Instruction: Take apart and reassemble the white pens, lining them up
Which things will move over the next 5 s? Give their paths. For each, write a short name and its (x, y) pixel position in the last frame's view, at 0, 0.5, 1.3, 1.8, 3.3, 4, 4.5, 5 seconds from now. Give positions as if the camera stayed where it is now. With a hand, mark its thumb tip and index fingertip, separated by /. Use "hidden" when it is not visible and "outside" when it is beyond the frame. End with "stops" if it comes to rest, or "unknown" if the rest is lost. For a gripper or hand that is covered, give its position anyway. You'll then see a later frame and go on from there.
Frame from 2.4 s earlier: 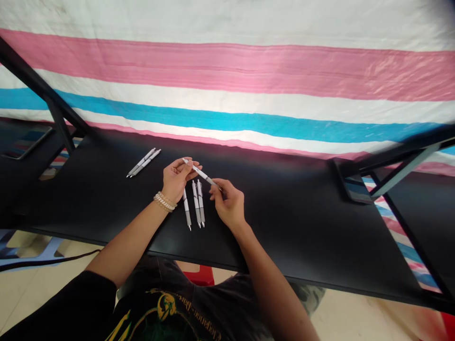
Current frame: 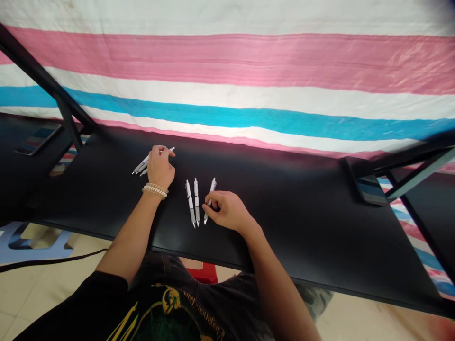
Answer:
white pen with grey grip: (210, 200) (211, 186) (210, 172) (208, 172) (209, 173) stops
left hand: (168, 163)/(175, 156) (204, 164)/(207, 162) (199, 158)/(199, 158) (198, 158)/(197, 157) (198, 158)/(198, 157) stops
right hand: (209, 205)/(208, 206) (212, 194)/(213, 191) (219, 182)/(216, 175) (219, 181)/(217, 175) (220, 183)/(216, 174) (219, 181)/(217, 182) (220, 181)/(217, 180) (223, 176)/(215, 183)

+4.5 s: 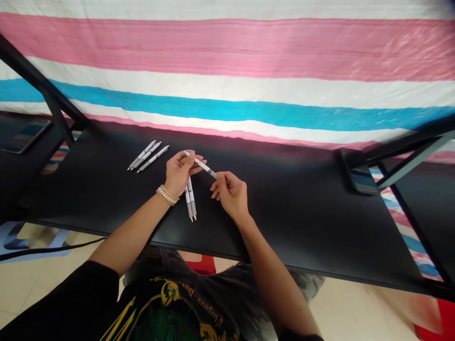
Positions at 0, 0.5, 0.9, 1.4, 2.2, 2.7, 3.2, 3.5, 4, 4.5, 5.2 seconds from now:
white pen with grey grip: (205, 168) (206, 169) (204, 167) (204, 167) (204, 169) (197, 168) (199, 168) (163, 168) (160, 155) (154, 163) (154, 162)
white pen with grey grip: (192, 198) (192, 198) (192, 198) (192, 198) (192, 198) (192, 198) (192, 198) (192, 198) (192, 196) (202, 187) (201, 180)
left hand: (196, 153)/(194, 153) (197, 154)/(196, 154) (194, 152)/(193, 151) (195, 152)/(193, 152) (195, 152)/(194, 152) (187, 147)/(189, 148) (192, 149)/(191, 149) (143, 134)/(159, 143) (172, 147)/(169, 142) (172, 157)/(175, 147) (202, 161)/(202, 162)
right hand: (217, 175)/(214, 174) (220, 170)/(211, 178) (215, 176)/(214, 172) (215, 175)/(213, 173) (212, 177)/(211, 174) (209, 181)/(214, 167) (206, 183)/(207, 175) (210, 180)/(211, 174) (195, 205)/(193, 201) (204, 196)/(201, 190) (203, 191)/(205, 183)

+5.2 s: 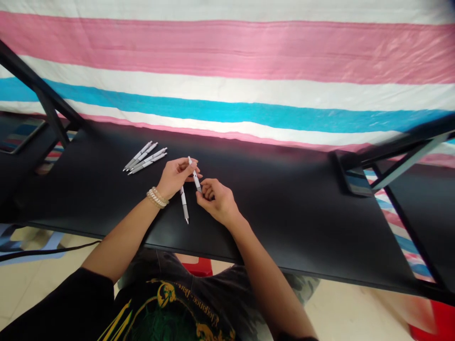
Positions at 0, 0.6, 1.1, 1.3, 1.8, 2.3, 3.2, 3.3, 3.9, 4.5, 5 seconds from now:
white pen with grey grip: (197, 181) (201, 174) (201, 172) (200, 170) (202, 171) (201, 171) (202, 173) (202, 173) (201, 172) (193, 176) (148, 163)
left hand: (197, 163)/(198, 163) (191, 156)/(195, 157) (186, 154)/(189, 156) (185, 153)/(188, 156) (187, 154)/(189, 156) (186, 154)/(189, 157) (191, 156)/(193, 160) (191, 156)/(193, 160) (189, 155)/(192, 159) (183, 151)/(186, 155) (131, 136)/(142, 142)
right hand: (199, 192)/(201, 184) (206, 181)/(205, 182) (208, 179)/(207, 172) (207, 181)/(207, 173) (210, 179)/(211, 169) (213, 178)/(205, 172) (211, 181)/(213, 171) (211, 180)/(214, 170) (212, 178)/(217, 171) (211, 178)/(214, 168) (207, 181)/(209, 175)

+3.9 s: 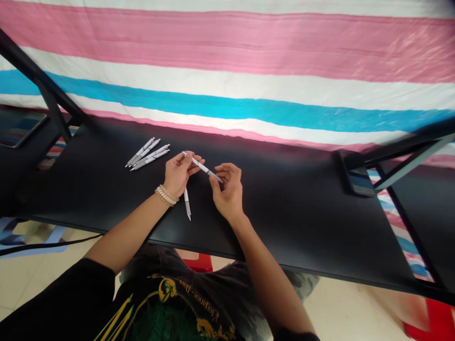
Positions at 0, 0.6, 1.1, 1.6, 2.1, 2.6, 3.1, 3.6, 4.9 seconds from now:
white pen with grey grip: (205, 169) (197, 173) (152, 159) (163, 159) (161, 160) stops
white pen with grey grip: (186, 199) (186, 199) (186, 199) (186, 197) (198, 185) (202, 167) (203, 168) (204, 167) (207, 173)
left hand: (193, 152)/(195, 155) (187, 147)/(189, 151) (135, 131)/(146, 137) (181, 152)/(177, 150) (169, 157)/(173, 146) (193, 151)/(193, 150) (191, 150)/(191, 151) (193, 151)/(192, 152) (199, 155)/(199, 156)
right hand: (215, 175)/(221, 168) (214, 175)/(217, 165) (210, 178)/(213, 172) (187, 205)/(186, 195) (200, 194)/(197, 192) (212, 174)/(207, 175) (214, 173)/(211, 168) (211, 174)/(210, 171) (212, 179)/(217, 161)

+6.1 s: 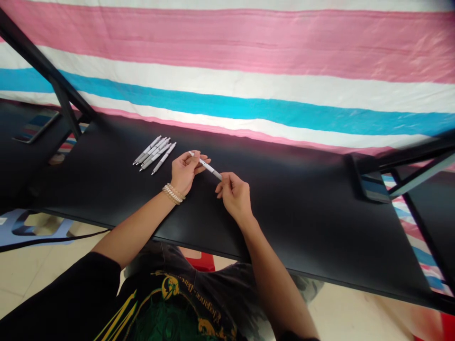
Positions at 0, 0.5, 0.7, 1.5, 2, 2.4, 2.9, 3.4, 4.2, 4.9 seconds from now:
white pen with grey grip: (210, 170) (204, 168) (204, 168) (170, 159) (173, 162) (167, 158) (205, 185) (200, 188) (204, 188) (209, 190)
white pen with grey grip: (147, 151) (147, 151) (147, 151) (147, 151) (147, 151) (149, 151) (193, 179) (187, 175) hidden hidden
white pen with grey grip: (151, 152) (151, 152) (151, 152) (151, 152) (151, 152) (154, 152) (198, 179) (190, 177) hidden hidden
left hand: (199, 151)/(200, 153) (195, 147)/(195, 149) (196, 147)/(195, 149) (175, 139)/(178, 139) (191, 159)/(190, 151) (172, 157)/(155, 140) (208, 184)/(191, 166) (198, 185)/(189, 163) (206, 201)/(207, 171) (214, 201)/(218, 181)
right hand: (221, 174)/(217, 175) (212, 181)/(213, 173) (214, 180)/(211, 179) (215, 180)/(213, 176) (215, 181)/(213, 179) (215, 183)/(213, 180) (212, 184)/(211, 180) (210, 183)/(210, 178) (355, 177)/(388, 170) (257, 190)/(258, 182)

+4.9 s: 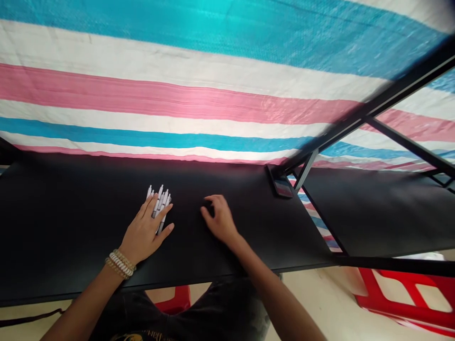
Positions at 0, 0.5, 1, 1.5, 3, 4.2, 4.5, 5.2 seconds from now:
white pen with grey grip: (164, 215) (168, 214) (172, 213) (176, 211) (157, 188) (153, 185) (143, 181) (157, 189)
left hand: (171, 225)/(173, 204) (172, 225)/(169, 200) (179, 232)/(165, 197) (156, 213)/(144, 190) (141, 176)/(145, 176) (137, 174)/(140, 174) (131, 173)/(134, 175) (144, 177)/(147, 178)
right hand: (207, 205)/(208, 198) (169, 215)/(168, 208) (170, 214)/(168, 211) (174, 211)/(172, 207) (166, 193)/(166, 188) (174, 194)/(163, 187) (178, 192)/(168, 185) (169, 197)/(164, 188)

